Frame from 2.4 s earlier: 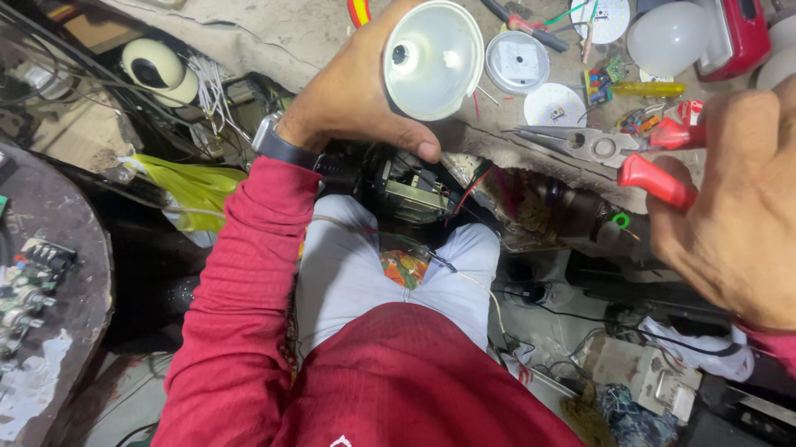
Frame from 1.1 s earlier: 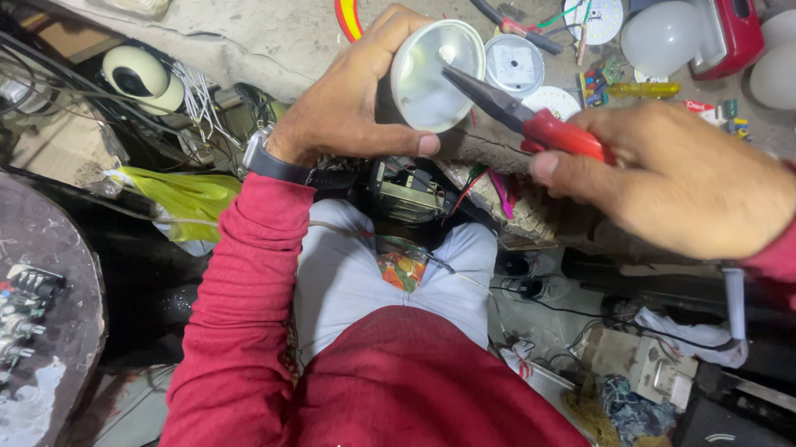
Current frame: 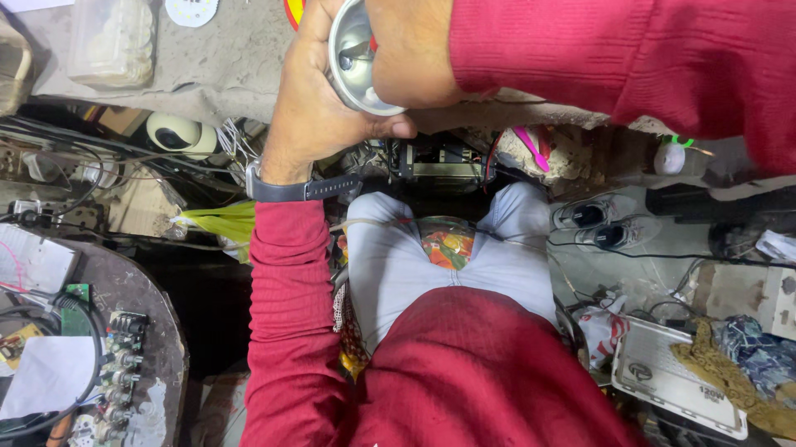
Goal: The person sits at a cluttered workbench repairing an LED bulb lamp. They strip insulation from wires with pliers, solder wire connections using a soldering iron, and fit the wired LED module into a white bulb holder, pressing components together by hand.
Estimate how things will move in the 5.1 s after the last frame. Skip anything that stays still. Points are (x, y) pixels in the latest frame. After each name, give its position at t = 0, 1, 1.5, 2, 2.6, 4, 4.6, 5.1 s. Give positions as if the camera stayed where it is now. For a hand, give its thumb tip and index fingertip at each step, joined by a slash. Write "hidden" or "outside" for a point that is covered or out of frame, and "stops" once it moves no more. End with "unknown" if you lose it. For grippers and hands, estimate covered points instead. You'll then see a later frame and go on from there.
white bulb housing: (358, 60) (353, 44) (353, 54) (359, 49) (362, 47) (389, 82) (364, 59) (361, 61)
red-handled needle-nose pliers: (364, 50) (411, 54) (379, 63) (362, 65) (347, 61) (393, 78) (576, 176) (523, 123)
left hand: (419, 130)/(374, 9) (388, 68)/outside (393, 57)/(340, 1) (391, 49)/outside (396, 48)/(342, 4) (403, 86)/(380, 46) (387, 67)/(358, 17) (391, 67)/(374, 39)
right hand: (401, 83)/(460, 91) (451, 89)/(517, 95) (451, 68)/(458, 51) (438, 75)/(453, 52) (429, 79)/(444, 44) (476, 109)/(500, 105) (661, 212)/(661, 159) (644, 132)/(656, 102)

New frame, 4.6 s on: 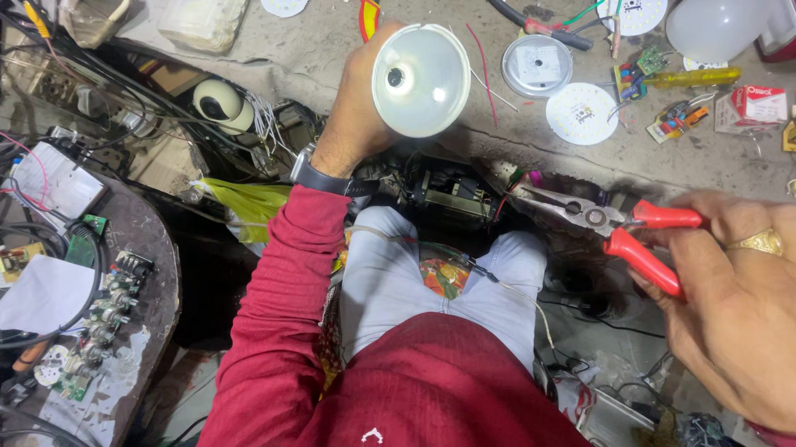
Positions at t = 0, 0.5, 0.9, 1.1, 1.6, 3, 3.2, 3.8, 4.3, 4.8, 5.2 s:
white bulb housing: (420, 81) (416, 82) (431, 82) (441, 80) (415, 61) (434, 63) (434, 64) (434, 76) (425, 83) (426, 88) (423, 90)
red-handled needle-nose pliers: (599, 219) (575, 164) (583, 162) (512, 106) (708, 12) (457, 37) stops
small pink screwdriver: hidden hidden hidden hidden hidden hidden hidden (457, 81) (433, 75) (426, 75) (420, 76)
left hand: (438, 92)/(425, 44) (442, 93)/(434, 66) (448, 98)/(437, 61) (455, 91)/(441, 50) (436, 92)/(422, 40) (439, 89)/(418, 27) (442, 89)/(419, 22) (453, 91)/(426, 38) (447, 94)/(425, 38) (443, 98)/(420, 44) (441, 96)/(419, 45)
right hand: (658, 278)/(668, 230) (657, 202)/(672, 178) (639, 236)/(659, 200) (568, 153)/(608, 122) (707, 84)/(753, 82) outside outside (465, 93)/(463, 71) (445, 86)/(444, 75) (440, 92)/(439, 89) (435, 94)/(433, 89)

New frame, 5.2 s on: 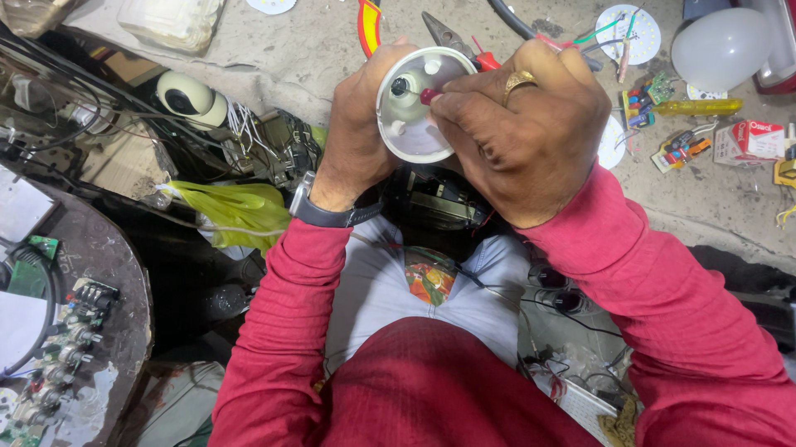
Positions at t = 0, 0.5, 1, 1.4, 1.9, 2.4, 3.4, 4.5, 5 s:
white bulb housing: (425, 104) (422, 109) (412, 101) (428, 99) (433, 100) (438, 101) (444, 99) (426, 89) (445, 98)
small pink screwdriver: (430, 97) (428, 101) (437, 102) (436, 100) (429, 96) (430, 103) (431, 100) (696, 33) hidden
left hand: (443, 111)/(423, 57) (441, 114)/(425, 60) (443, 114)/(421, 56) (445, 109)/(429, 53) (447, 111)/(432, 61) (448, 111)/(430, 56) (454, 112)/(434, 56) (454, 149)/(431, 50) (437, 148)/(455, 46)
right hand: (444, 116)/(445, 113) (440, 119)/(439, 118) (455, 127)/(444, 116) (442, 123)/(445, 116) (443, 124)/(438, 118) (441, 127)/(437, 118) (442, 124)/(436, 113) (691, 81)/(710, 56) outside

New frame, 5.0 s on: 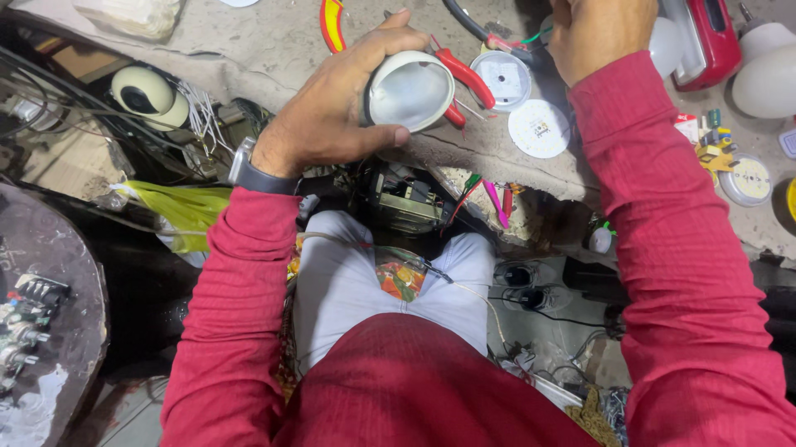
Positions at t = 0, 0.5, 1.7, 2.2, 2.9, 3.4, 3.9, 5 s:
white bulb housing: (409, 93) (388, 70) (378, 63) stops
short white wire: (470, 109) (470, 109) (537, 207) (514, 207) (572, 213) (628, 203) (612, 195) (600, 183)
round yellow flux tin: (789, 205) (789, 205) (789, 205) (789, 205) outside (626, 220) (626, 223) (618, 220)
left hand: (404, 141)/(417, 42) (380, 129)/(390, 21) (500, 225)/(548, 188) (490, 215)/(512, 199) (560, 219)/(562, 206) (608, 206)/(609, 195) (603, 202)/(601, 190) (596, 187)/(585, 181)

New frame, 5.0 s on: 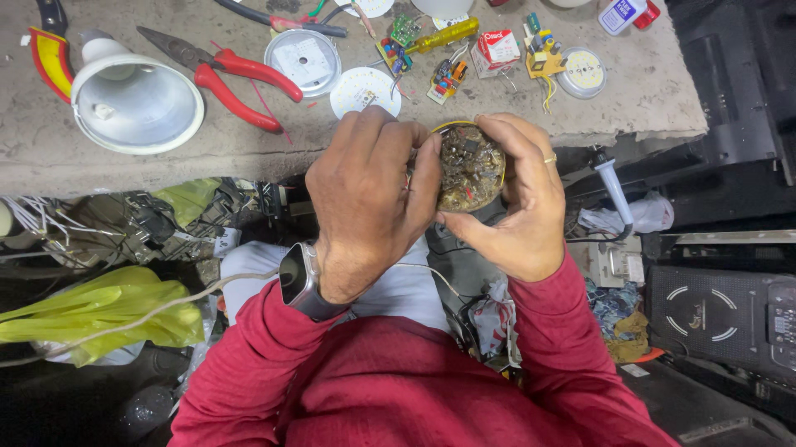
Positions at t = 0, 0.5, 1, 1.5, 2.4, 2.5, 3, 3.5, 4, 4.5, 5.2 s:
white bulb housing: (134, 102) (134, 102) (134, 102) (134, 102) (134, 102) (134, 102) (134, 102) (134, 102) (249, 313) (263, 327) (271, 334)
short white wire: (440, 134) (441, 131) (436, 131) (427, 124) (380, 171) (365, 190) (176, 232) (163, 321) (96, 355) (223, 357) hidden
round yellow flux tin: (468, 166) (465, 163) (457, 162) (450, 155) (656, 94) (631, 88) (597, 111) (597, 111) hidden hidden hidden
left hand: (435, 142)/(421, 140) (431, 142)/(422, 138) (425, 145)/(415, 141) (418, 141)/(410, 137) (375, 183)/(367, 172) (360, 200)/(353, 189) (197, 262)/(175, 251) (167, 334)/(155, 334) (100, 381)/(93, 376) (230, 364)/(219, 365) (266, 333)/(261, 330)
right hand: (439, 215)/(485, 125) (436, 213)/(483, 127) (432, 212)/(474, 121) (427, 204)/(468, 116) (610, 107)/(704, 87) (602, 102)/(691, 78) (319, 173)/(349, 92) (148, 150)/(130, 16) (254, 353)/(238, 275) (287, 357)/(249, 296) (296, 366)/(256, 309)

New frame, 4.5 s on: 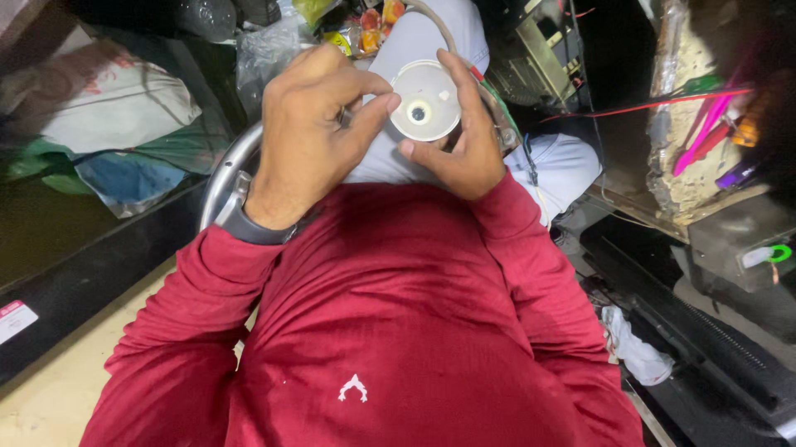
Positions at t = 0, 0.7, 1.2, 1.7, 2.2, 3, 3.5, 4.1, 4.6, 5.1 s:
white bulb housing: (424, 101) (422, 116) (424, 117) (424, 118) (417, 119) (412, 125) (411, 126) (411, 132) (412, 122) (414, 114)
soldering iron with pale handle: hidden hidden hidden hidden hidden hidden hidden (649, 295) (501, 112) (487, 100)
left hand: (392, 101)/(386, 89) (401, 102)/(399, 94) (399, 107)/(399, 95) (402, 110)/(401, 98) (396, 111)/(394, 105) (397, 121)/(392, 114) (393, 124)/(392, 117) (396, 133)/(390, 121) (392, 125)/(387, 115) (389, 111)/(385, 108)
right hand: (404, 149)/(446, 55) (405, 168)/(431, 74) (405, 167)/(432, 71) (404, 169)/(431, 74) (433, 187)/(514, 100) (731, 400)/(712, 394) (730, 411)/(710, 405) (695, 319)/(692, 299) (461, 107)/(489, 116) (451, 103)/(474, 104)

